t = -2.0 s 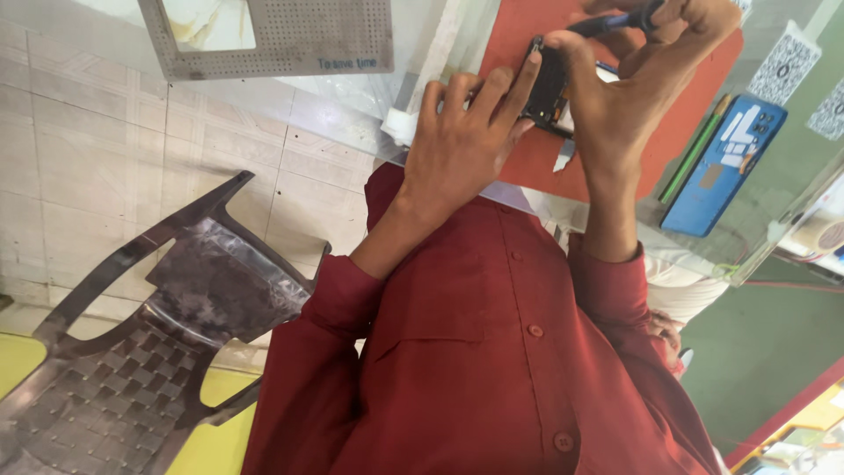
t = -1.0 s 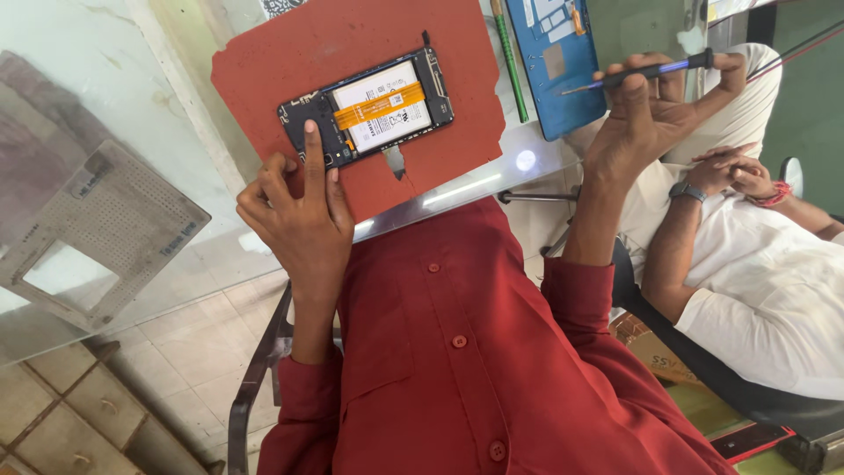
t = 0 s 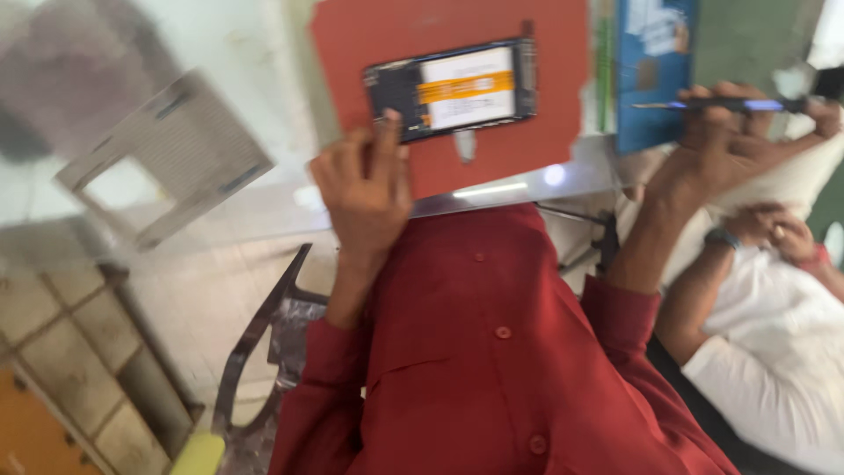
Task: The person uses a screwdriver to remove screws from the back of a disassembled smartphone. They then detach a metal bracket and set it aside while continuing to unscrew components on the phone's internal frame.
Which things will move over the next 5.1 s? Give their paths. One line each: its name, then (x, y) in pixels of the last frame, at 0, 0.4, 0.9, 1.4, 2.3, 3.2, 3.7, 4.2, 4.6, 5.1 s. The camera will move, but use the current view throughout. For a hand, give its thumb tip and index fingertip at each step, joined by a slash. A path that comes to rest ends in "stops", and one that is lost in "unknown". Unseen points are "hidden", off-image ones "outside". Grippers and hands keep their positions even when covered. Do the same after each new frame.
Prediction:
black and purple precision screwdriver: (725, 104) (532, 106) (507, 102) (507, 103) (504, 118) (471, 117) hidden hidden hidden hidden
left hand: (400, 151)/(391, 116) (402, 167)/(415, 135) (407, 165)/(407, 128) (402, 163)/(406, 129) (406, 162)/(408, 126) (404, 164)/(407, 128) (392, 186)/(393, 161) (372, 156)/(375, 149) (370, 155)/(370, 149) (377, 158)/(378, 144)
right hand: (716, 102)/(820, 107) (530, 101)/(607, 81) (497, 97)/(578, 70) (498, 99)/(578, 78) (494, 112)/(566, 113) (436, 128)/(487, 104) (401, 192)/(397, 168) (389, 159)/(392, 148) (380, 163)/(369, 151) (390, 177)/(369, 153)

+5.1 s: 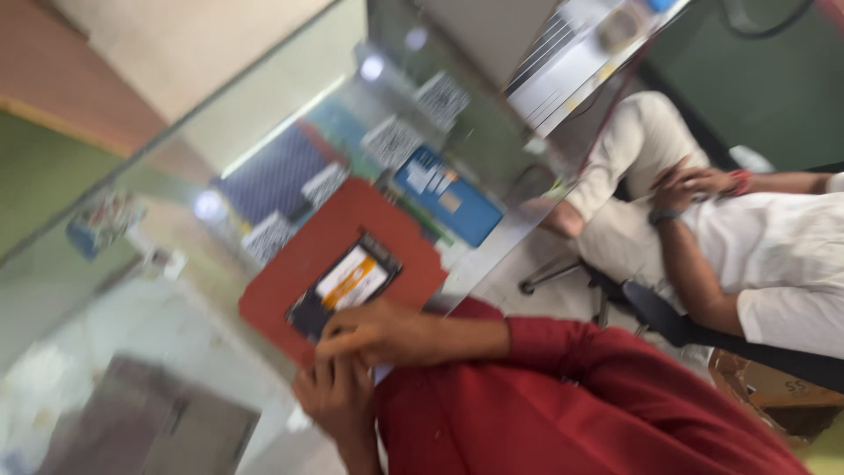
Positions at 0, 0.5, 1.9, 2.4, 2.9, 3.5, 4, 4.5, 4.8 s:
black and purple precision screwdriver: hidden hidden (508, 195) (447, 224) (355, 285) (347, 292) stops
left hand: (346, 351)/(340, 342) (354, 354)/(349, 353) (351, 348)/(349, 327) (345, 351)/(339, 342) (331, 362)/(316, 353) (328, 362)/(311, 355) (329, 359)/(312, 353) (329, 365)/(314, 349) (329, 358)/(317, 348)
right hand: (352, 360)/(323, 356) (355, 350)/(350, 351) (491, 200)/(543, 183) (432, 235)/(484, 194) (348, 297)/(369, 250) (340, 304)/(357, 258) (342, 302)/(361, 255) (342, 304)/(354, 264) (341, 300)/(363, 256)

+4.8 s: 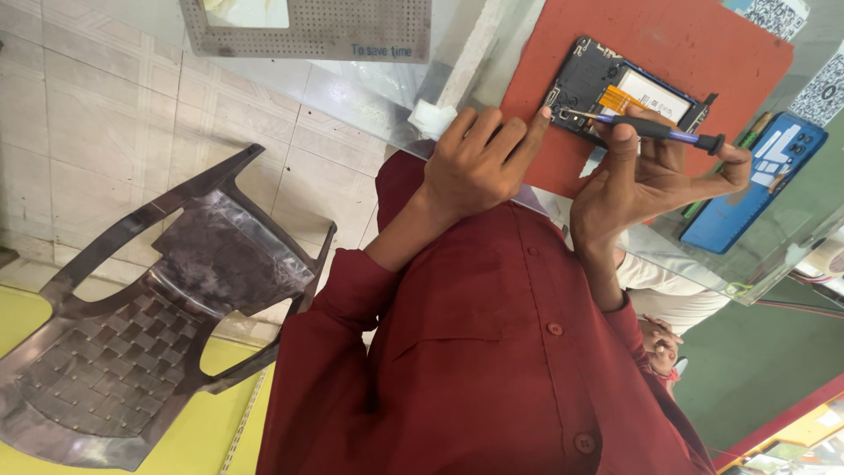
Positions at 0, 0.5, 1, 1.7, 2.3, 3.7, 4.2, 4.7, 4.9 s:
black and purple precision screwdriver: (645, 128) (636, 130) (633, 128) (630, 137) (625, 142) (608, 143) (595, 132) (603, 137) (597, 131)
right hand: (621, 119)/(720, 139) (609, 126)/(709, 142) (606, 124)/(706, 138) (601, 131)/(691, 156) (595, 134)/(681, 162) (576, 129)/(646, 160) (544, 125)/(640, 147) (555, 120)/(657, 139) (560, 130)/(639, 140)

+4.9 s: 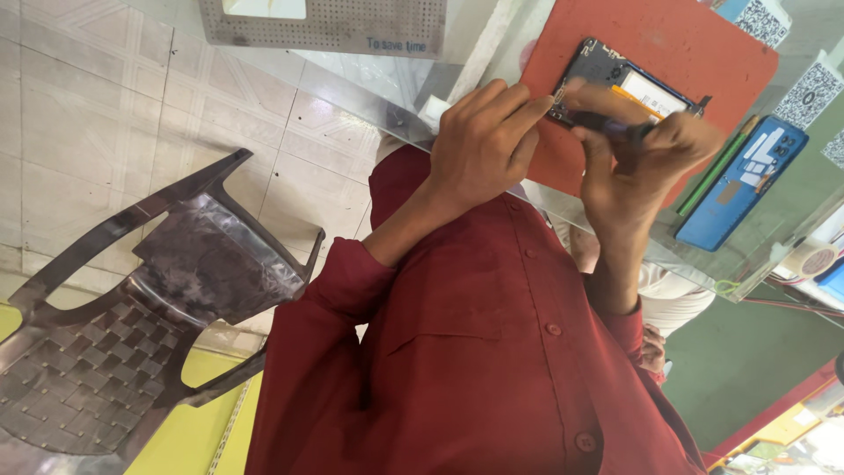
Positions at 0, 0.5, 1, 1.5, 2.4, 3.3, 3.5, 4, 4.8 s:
black and purple precision screwdriver: (607, 127) (613, 136) (597, 130) (742, 207) (759, 228) (694, 129) (688, 115) (682, 106) (675, 91)
left hand: (528, 126)/(544, 95) (529, 128)/(545, 98) (526, 126)/(545, 96) (513, 133)/(554, 113) (509, 127)/(545, 113) (554, 132)/(605, 100) (555, 130)/(603, 90) stops
right hand: (569, 125)/(648, 134) (565, 127)/(647, 143) (562, 125)/(633, 138) (706, 179)/(778, 232) (736, 208)/(788, 258) (667, 123)/(760, 157) (664, 111)/(755, 140) (659, 103)/(749, 127) (634, 87)/(715, 100)

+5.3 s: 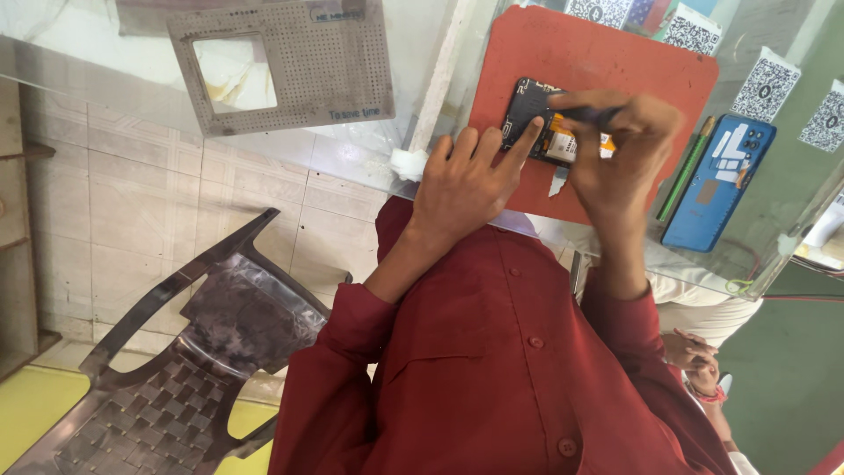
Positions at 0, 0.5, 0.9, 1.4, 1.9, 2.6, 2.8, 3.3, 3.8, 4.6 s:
black and purple precision screwdriver: (589, 116) (592, 113) (596, 109) (735, 167) (761, 229) (754, 218) (755, 218) (687, 165) (594, 120) (589, 122)
left hand: (510, 160)/(538, 117) (508, 160)/(538, 117) (510, 160)/(538, 117) (513, 166)/(538, 124) (507, 163)/(534, 125) (506, 163)/(532, 124) (506, 163)/(531, 124) (518, 159)/(500, 105) stops
right hand: (558, 107)/(640, 107) (558, 118)/(622, 111) (571, 106)/(632, 100) (692, 151)/(786, 186) (745, 214)/(810, 260) (733, 203)/(794, 246) (737, 205)/(802, 249) (668, 161)/(765, 185) (576, 118)/(668, 116) (570, 119)/(652, 127)

